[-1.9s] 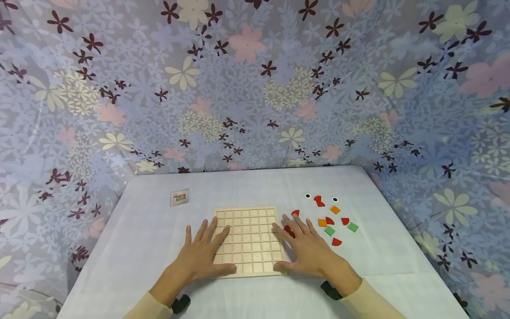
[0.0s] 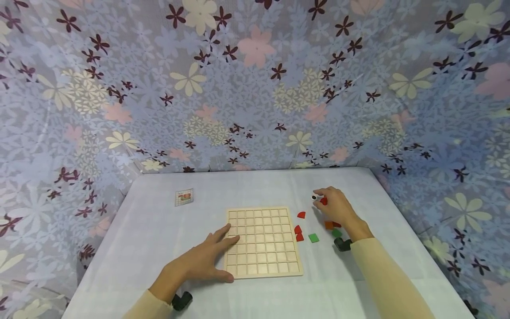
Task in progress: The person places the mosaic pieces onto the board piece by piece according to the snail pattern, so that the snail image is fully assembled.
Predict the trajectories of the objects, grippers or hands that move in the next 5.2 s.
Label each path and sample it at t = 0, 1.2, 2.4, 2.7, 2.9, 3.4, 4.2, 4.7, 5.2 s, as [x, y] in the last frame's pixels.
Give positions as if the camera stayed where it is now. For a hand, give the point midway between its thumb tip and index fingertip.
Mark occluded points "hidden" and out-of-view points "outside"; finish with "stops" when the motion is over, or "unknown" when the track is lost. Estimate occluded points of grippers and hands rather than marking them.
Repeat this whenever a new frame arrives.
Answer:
white eye tile with black pupil: [314, 197] [301, 200] [252, 222] stops
right hand: [319, 197] [306, 200] [258, 221] [257, 221] [256, 221] [266, 215] [323, 198] [342, 197] [344, 201]

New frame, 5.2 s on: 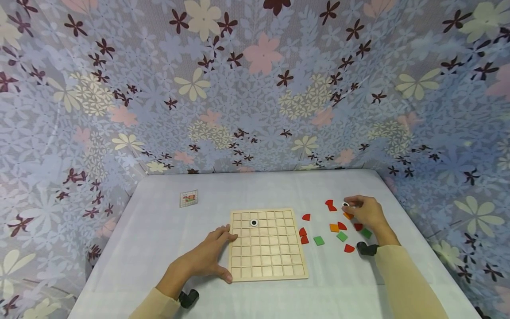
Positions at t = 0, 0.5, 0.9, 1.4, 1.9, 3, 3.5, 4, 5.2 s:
white eye tile with black pupil: [347, 205] [346, 206] [346, 206] [342, 204] [327, 204] [269, 223] [266, 224] stops
right hand: [350, 203] [349, 205] [348, 206] [345, 204] [330, 204] [274, 225] [273, 223] [271, 223] [296, 214]

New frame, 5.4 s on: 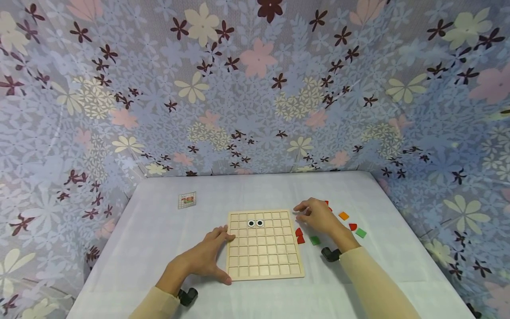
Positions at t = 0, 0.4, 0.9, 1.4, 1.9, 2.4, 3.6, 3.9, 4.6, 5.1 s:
red quarter-circle tile: hidden [303, 217] [303, 217] [303, 217] [294, 213] [280, 217] [253, 229] stops
right hand: [300, 214] [305, 217] [305, 218] [305, 217] [299, 210] [286, 214] [259, 226] [259, 226] [258, 229] [259, 231]

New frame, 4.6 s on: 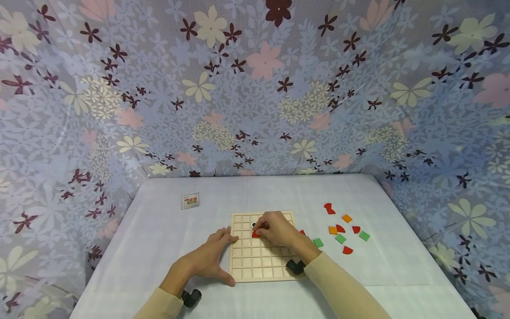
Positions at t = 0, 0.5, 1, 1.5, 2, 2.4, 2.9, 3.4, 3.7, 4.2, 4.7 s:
red quarter-circle tile: [302, 232] [302, 232] [302, 232] [302, 232] [302, 232] [302, 233] [303, 232] [303, 230] [302, 223] [298, 220] [286, 222]
right hand: [261, 230] [262, 232] [265, 235] [286, 224] [305, 231] [305, 233] [306, 233] [307, 232] [305, 225] [301, 222] [289, 223]

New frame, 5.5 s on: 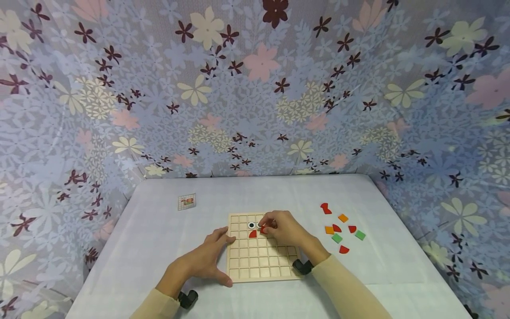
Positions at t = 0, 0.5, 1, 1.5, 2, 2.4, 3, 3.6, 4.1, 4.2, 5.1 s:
right hand: [268, 227] [265, 229] [266, 231] [267, 234] [268, 237] [275, 234] [300, 236] [315, 243] stops

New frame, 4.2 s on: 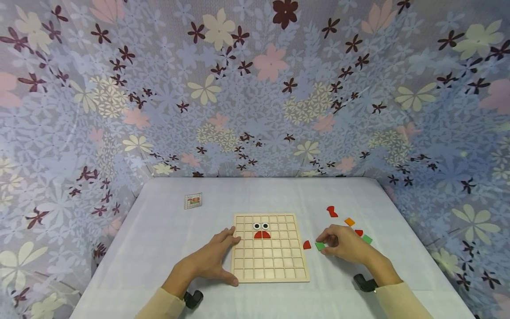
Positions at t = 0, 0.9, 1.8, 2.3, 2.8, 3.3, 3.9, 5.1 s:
green square tile: [320, 245] [318, 243] [293, 238] [278, 242] [270, 244] stops
right hand: [324, 247] [322, 245] [298, 239] [285, 243] [278, 244] [274, 245] [274, 245] [307, 239]

